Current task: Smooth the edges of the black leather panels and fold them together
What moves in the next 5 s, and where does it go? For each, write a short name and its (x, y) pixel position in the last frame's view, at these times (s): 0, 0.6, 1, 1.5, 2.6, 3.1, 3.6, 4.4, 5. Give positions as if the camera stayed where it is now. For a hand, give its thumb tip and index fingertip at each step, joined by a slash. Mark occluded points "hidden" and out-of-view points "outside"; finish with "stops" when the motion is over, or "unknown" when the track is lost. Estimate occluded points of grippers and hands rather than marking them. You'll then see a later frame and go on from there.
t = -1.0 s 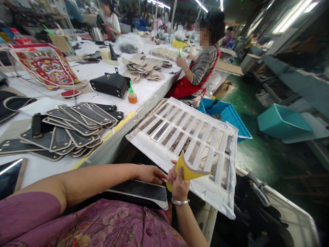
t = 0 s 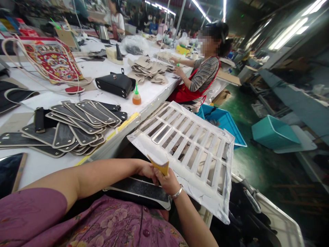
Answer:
yellow plastic scraper tool: (161, 168) (197, 240) (180, 230) (176, 216) (166, 211) (188, 224) (191, 195) (189, 198) (162, 193)
black leather bag with unfinished grey base: (140, 190) (137, 184) (134, 185) (132, 184) stops
left hand: (161, 188)/(162, 186) (160, 225)/(172, 185) (163, 214)/(174, 184) (160, 209)/(178, 186) (148, 203)/(168, 184) (149, 211)/(165, 183) (156, 209)/(165, 185) (157, 204)/(164, 185) (154, 211)/(161, 185)
right hand: (153, 170)/(148, 167) (191, 228)/(188, 237) (178, 222)/(177, 225) (173, 212)/(172, 213) (164, 200)/(163, 205) (179, 213)/(178, 213) (185, 186)/(181, 185) (184, 189)/(179, 187) unknown

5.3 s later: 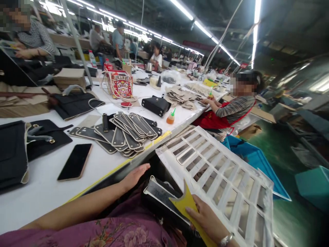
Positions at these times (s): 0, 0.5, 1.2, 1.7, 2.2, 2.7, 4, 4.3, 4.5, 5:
yellow plastic scraper tool: (190, 211) (165, 183) (155, 172) (156, 171) (158, 172) (161, 175) (179, 223) (163, 235) (157, 227) (160, 232)
black leather bag with unfinished grey base: (166, 201) (164, 201) (164, 196) (165, 201) (166, 198) (166, 197) (161, 200) (171, 209) (174, 210) (171, 211)
left hand: (148, 171)/(153, 167) (151, 179)/(157, 178) (139, 170)/(153, 175) (144, 182)/(148, 184) (146, 176)/(148, 186) (148, 175)/(151, 184) (151, 182)/(154, 183) (150, 178)/(155, 181) (150, 176)/(157, 182) (146, 174)/(154, 179)
right hand: (188, 206)/(187, 206) (161, 172)/(163, 177) (147, 168)/(151, 171) (146, 174)/(150, 174) (147, 173)/(151, 174) (150, 172)/(153, 175) (180, 213)/(177, 207) (165, 225)/(162, 222) (155, 218)/(155, 224) (157, 216)/(154, 228)

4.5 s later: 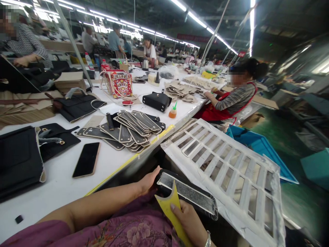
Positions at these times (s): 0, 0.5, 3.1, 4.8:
black leather bag with unfinished grey base: (186, 195) (184, 196) (190, 195) (181, 189)
left hand: (160, 167)/(167, 172) (156, 164)/(164, 170) (167, 169)/(167, 169) (156, 178)/(160, 165)

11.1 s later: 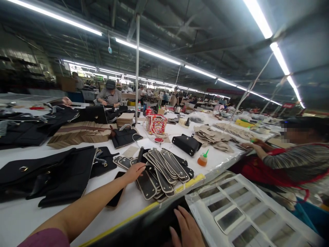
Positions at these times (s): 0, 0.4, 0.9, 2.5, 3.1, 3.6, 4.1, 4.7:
black leather base panel with metal studs: hidden hidden hidden (157, 162) (168, 203) outside outside outside
left hand: (146, 168)/(148, 168) (144, 170)/(148, 169) (134, 165)/(141, 159) unknown

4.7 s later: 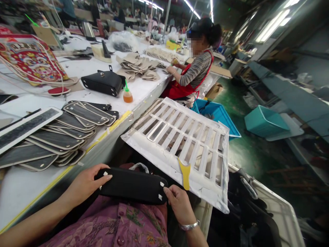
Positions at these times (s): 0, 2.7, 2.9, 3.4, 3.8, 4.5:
black leather bag with unfinished grey base: (134, 195) (122, 186) (129, 187) (129, 186) (131, 188) (137, 184)
left hand: (112, 175)/(109, 171) (99, 173)/(101, 162) (98, 174)/(102, 163) (153, 204)/(160, 174) (157, 204)/(163, 180) (164, 201)/(166, 181)

